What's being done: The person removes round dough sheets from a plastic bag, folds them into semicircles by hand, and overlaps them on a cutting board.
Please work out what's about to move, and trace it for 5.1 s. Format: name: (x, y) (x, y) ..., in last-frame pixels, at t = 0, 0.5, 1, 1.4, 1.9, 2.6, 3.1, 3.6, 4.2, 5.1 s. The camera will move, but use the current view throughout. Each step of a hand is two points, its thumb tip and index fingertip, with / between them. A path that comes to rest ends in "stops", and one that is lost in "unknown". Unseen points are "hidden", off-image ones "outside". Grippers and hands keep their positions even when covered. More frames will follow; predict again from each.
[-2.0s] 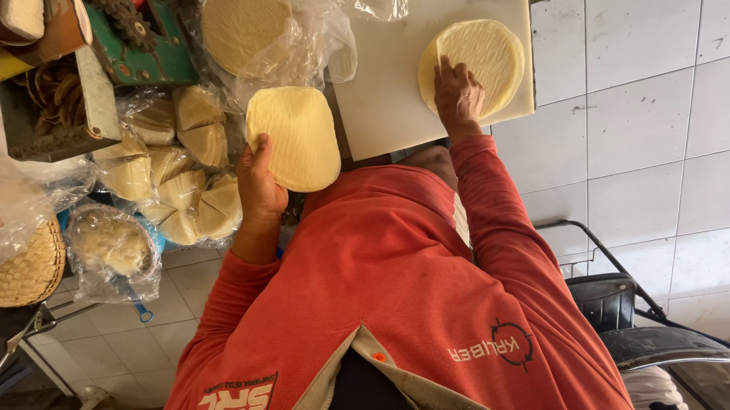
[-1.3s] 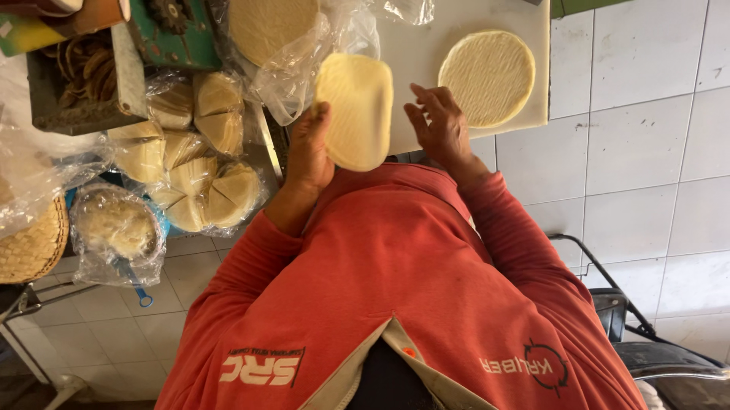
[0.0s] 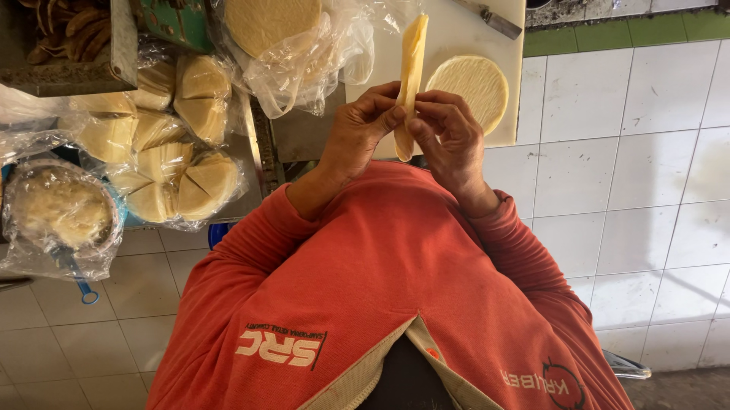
stack of round dough sheets: (409, 87) (409, 87) (415, 79) (402, 97) (402, 93) (418, 89) (409, 90) (411, 86) (416, 75) (351, 91)
round dough sheet: hidden hidden hidden hidden hidden hidden (420, 111) (435, 94) (426, 79) (436, 112)
left hand: (398, 112)/(407, 110) (400, 111)/(407, 110) (395, 111)/(396, 87) (396, 114)/(402, 99) (395, 121)/(377, 75) (415, 146)/(423, 104) (401, 114)/(403, 107) (391, 103)/(388, 101) (410, 90)/(414, 83) (312, 71)/(326, 70)
right hand: (412, 124)/(414, 107) (414, 123)/(408, 113) (405, 126)/(410, 118) (408, 131)/(408, 119) (417, 126)/(412, 115) (420, 135)/(420, 130) (420, 118)/(424, 118) (460, 99)/(452, 98) (415, 104)/(422, 93) (488, 106)/(469, 95)

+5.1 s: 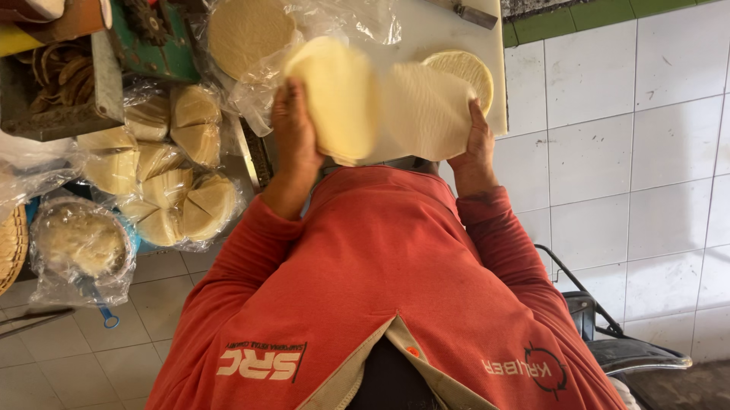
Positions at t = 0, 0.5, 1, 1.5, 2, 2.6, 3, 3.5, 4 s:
stack of round dough sheets: (334, 100) (301, 120) (292, 133) (302, 129) (288, 132) (296, 130) (332, 112) (388, 123) (435, 91)
round dough sheet: (427, 112) (487, 91) (451, 95) (445, 98) (438, 96) (417, 86) (420, 73) stops
left hand: (293, 85)/(309, 82) (266, 102)/(282, 104) (261, 115)/(275, 112) (276, 108)/(292, 112) (262, 118)/(280, 129) (278, 119)/(291, 132) (319, 100)/(329, 114) (370, 107)/(383, 107) (403, 89)/(416, 102)
right hand: (477, 100)/(458, 91) (462, 85)/(459, 82) (411, 80)/(419, 80) (452, 89)/(463, 72) (440, 71)/(446, 50) (413, 52)/(420, 45) (383, 72)/(383, 56) (398, 128)/(405, 104) (428, 128)/(450, 94)

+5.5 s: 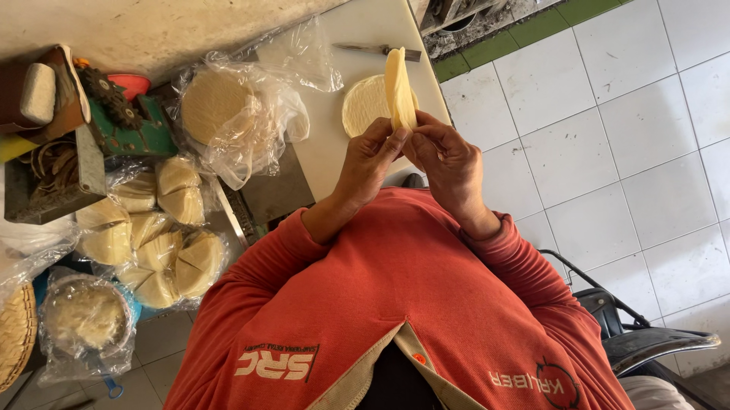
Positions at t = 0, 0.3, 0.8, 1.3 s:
stack of round dough sheets: (400, 97) (399, 105) (381, 111) (317, 161)
round dough sheet: hidden (412, 118) (398, 120) (417, 136)
left hand: (401, 131)/(413, 132) (401, 133)/(410, 129) (391, 132)/(392, 125) (275, 155)/(290, 146)
right hand: (417, 139)/(414, 132) (426, 133)/(425, 131) (401, 134)/(391, 125) (461, 117)/(441, 111)

